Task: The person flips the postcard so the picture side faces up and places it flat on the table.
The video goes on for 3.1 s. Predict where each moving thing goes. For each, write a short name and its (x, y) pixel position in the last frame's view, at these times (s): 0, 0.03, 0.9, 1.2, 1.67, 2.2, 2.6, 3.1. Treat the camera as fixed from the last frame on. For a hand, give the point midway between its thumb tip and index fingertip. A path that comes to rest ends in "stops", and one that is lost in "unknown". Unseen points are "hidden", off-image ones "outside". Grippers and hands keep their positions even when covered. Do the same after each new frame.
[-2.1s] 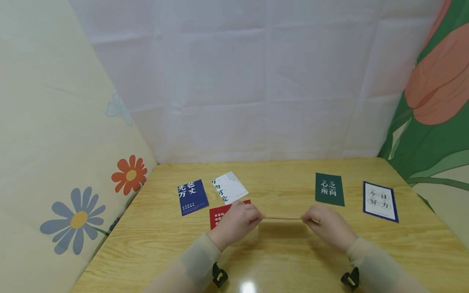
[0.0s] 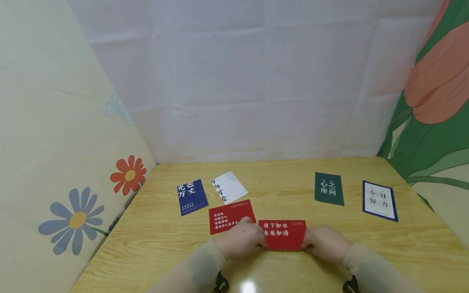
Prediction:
red postcard with large white characters and a white back: (282, 235) (282, 235) (283, 233) (283, 226) (283, 217) (281, 207) (280, 199) hidden
left hand: (251, 246) (251, 247) (254, 253) (255, 246) (255, 237) (254, 224) (253, 215) unknown
right hand: (286, 249) (286, 249) (283, 253) (282, 245) (281, 234) (278, 221) (277, 211) unknown

